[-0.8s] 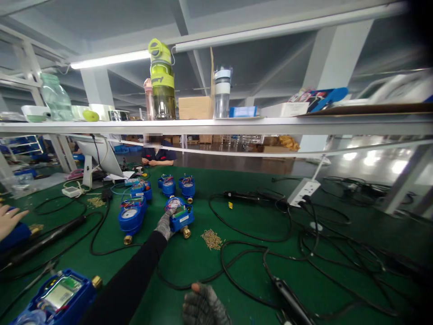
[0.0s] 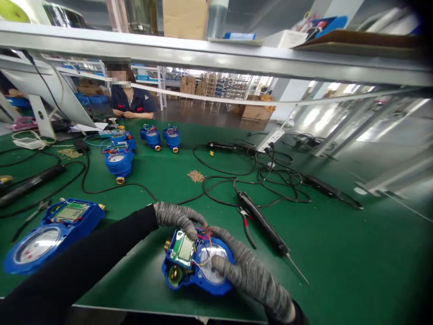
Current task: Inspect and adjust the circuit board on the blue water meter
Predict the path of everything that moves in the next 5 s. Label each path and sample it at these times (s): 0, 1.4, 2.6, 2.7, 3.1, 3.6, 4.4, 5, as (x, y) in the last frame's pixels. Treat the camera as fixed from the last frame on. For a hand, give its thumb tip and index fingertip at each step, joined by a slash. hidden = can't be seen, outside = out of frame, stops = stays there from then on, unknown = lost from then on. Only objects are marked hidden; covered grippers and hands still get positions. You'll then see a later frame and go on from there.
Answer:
blue water meter: (200, 262) (189, 261) (190, 253) stops
LCD circuit board in blue tray: (183, 248) (195, 232) stops
left hand: (195, 230)/(205, 219) (185, 245)/(190, 218) (184, 253)/(188, 218) (184, 253)/(189, 218) (186, 250)/(190, 219) (186, 250)/(191, 220) (185, 249)/(189, 219) (182, 252)/(190, 219)
right hand: (214, 255)/(211, 229) (221, 240)/(215, 223) (210, 231)/(206, 220) stops

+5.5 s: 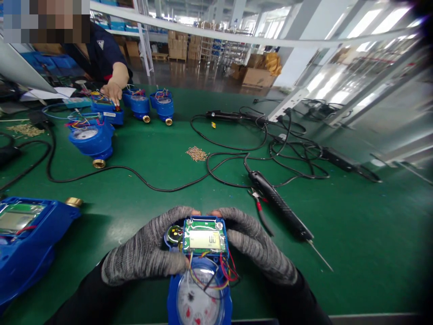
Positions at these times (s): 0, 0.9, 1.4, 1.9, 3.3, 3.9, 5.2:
blue water meter: (200, 274) (215, 260) (217, 262) (207, 258) (199, 257) (194, 261) (198, 261)
LCD circuit board in blue tray: (204, 237) hidden hidden (212, 232) (202, 220) (202, 202) (202, 207)
right hand: (227, 233)/(218, 214) (236, 242)/(227, 248) (240, 248)/(223, 247) (231, 226)/(215, 198) (225, 234)/(224, 206) (218, 221)/(226, 192) (215, 228)/(225, 203)

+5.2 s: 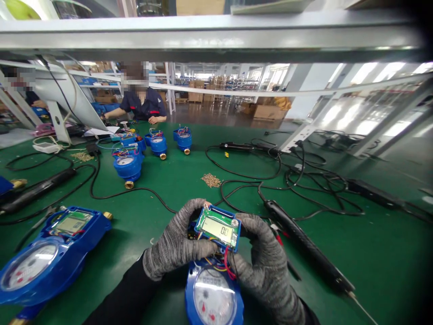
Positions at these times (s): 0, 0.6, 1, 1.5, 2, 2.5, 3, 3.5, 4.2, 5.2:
blue water meter: (214, 280) (211, 275) (211, 275) (209, 277) (210, 280) (209, 282) (208, 286) (212, 286) stops
LCD circuit board in blue tray: (218, 227) (210, 224) (213, 228) (212, 229) (212, 229) (216, 230) (217, 235) (220, 235) (219, 251) (226, 236)
left hand: (215, 252)/(208, 207) (208, 249)/(208, 208) (213, 256)/(210, 210) (214, 258)/(212, 212) (213, 258)/(211, 212) (219, 261)/(212, 212) (223, 267)/(214, 215) (220, 264)/(212, 213) (209, 241)/(205, 219) (195, 242)/(195, 244)
right hand: (230, 250)/(239, 225) (242, 246)/(244, 221) (246, 254)/(245, 234) (244, 265)/(239, 249) (243, 270)/(237, 252) (245, 267)/(239, 252) (232, 264)/(225, 251) (223, 255)/(235, 214) (221, 277)/(223, 228) (221, 264)/(241, 222)

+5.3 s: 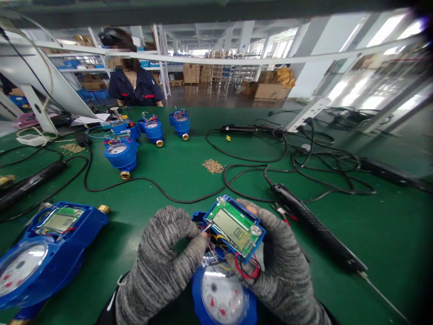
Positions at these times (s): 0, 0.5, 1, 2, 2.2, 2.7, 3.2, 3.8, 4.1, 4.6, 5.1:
LCD circuit board in blue tray: (234, 227) (231, 232) (236, 228) (236, 230) (236, 231) (224, 231) (233, 228) (236, 233) (235, 233) (231, 227) (232, 224)
left hand: (196, 234)/(198, 238) (200, 234)/(204, 235) (199, 240)/(202, 237) (200, 236)/(202, 235) (199, 234)/(200, 234) (206, 256)/(210, 242) (183, 230)/(189, 224) (198, 236)/(201, 238) (201, 235)/(203, 236) (204, 231)/(203, 238) (208, 233)/(204, 238)
right hand: (231, 256)/(252, 211) (229, 261)/(249, 216) (233, 257)/(262, 212) (233, 257)/(263, 218) (236, 252)/(261, 219) (230, 255)/(248, 225) (232, 255)/(257, 218) (233, 257)/(259, 219) (235, 260)/(261, 222) (227, 254)/(252, 214) (236, 247)/(250, 210)

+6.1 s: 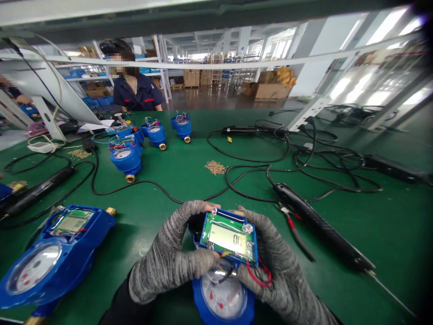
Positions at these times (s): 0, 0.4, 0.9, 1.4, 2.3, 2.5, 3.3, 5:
LCD circuit board in blue tray: (229, 237) (228, 235) (227, 239) (227, 238) (231, 239) (230, 239) (209, 233) hidden
red-handled cutting pliers: (290, 219) (290, 219) (290, 219) (290, 219) (290, 219) (290, 219) (290, 219) (345, 206)
left hand: (217, 260)/(209, 211) (224, 261)/(212, 213) (226, 266)/(215, 216) (226, 266)/(216, 217) (222, 266)/(211, 218) (222, 268)/(211, 217) (216, 265)/(207, 211) unknown
right hand: (237, 267)/(244, 215) (244, 269)/(239, 251) (234, 266)/(227, 261) (235, 265)/(227, 260) (262, 258)/(250, 212) (256, 270)/(246, 216) (296, 233)/(298, 202) (352, 218)/(340, 216)

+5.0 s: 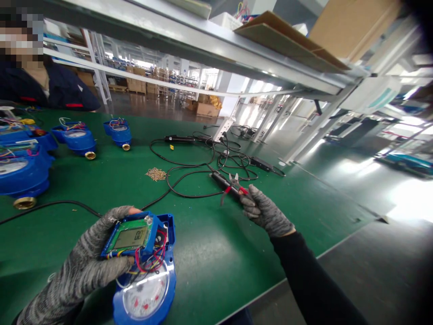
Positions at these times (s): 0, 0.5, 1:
LCD circuit board in blue tray: hidden (122, 241) (134, 234)
red-handled cutting pliers: (236, 190) (207, 229) (222, 216)
right hand: (238, 196)/(235, 197) (219, 242)/(214, 217) (223, 222)/(221, 206)

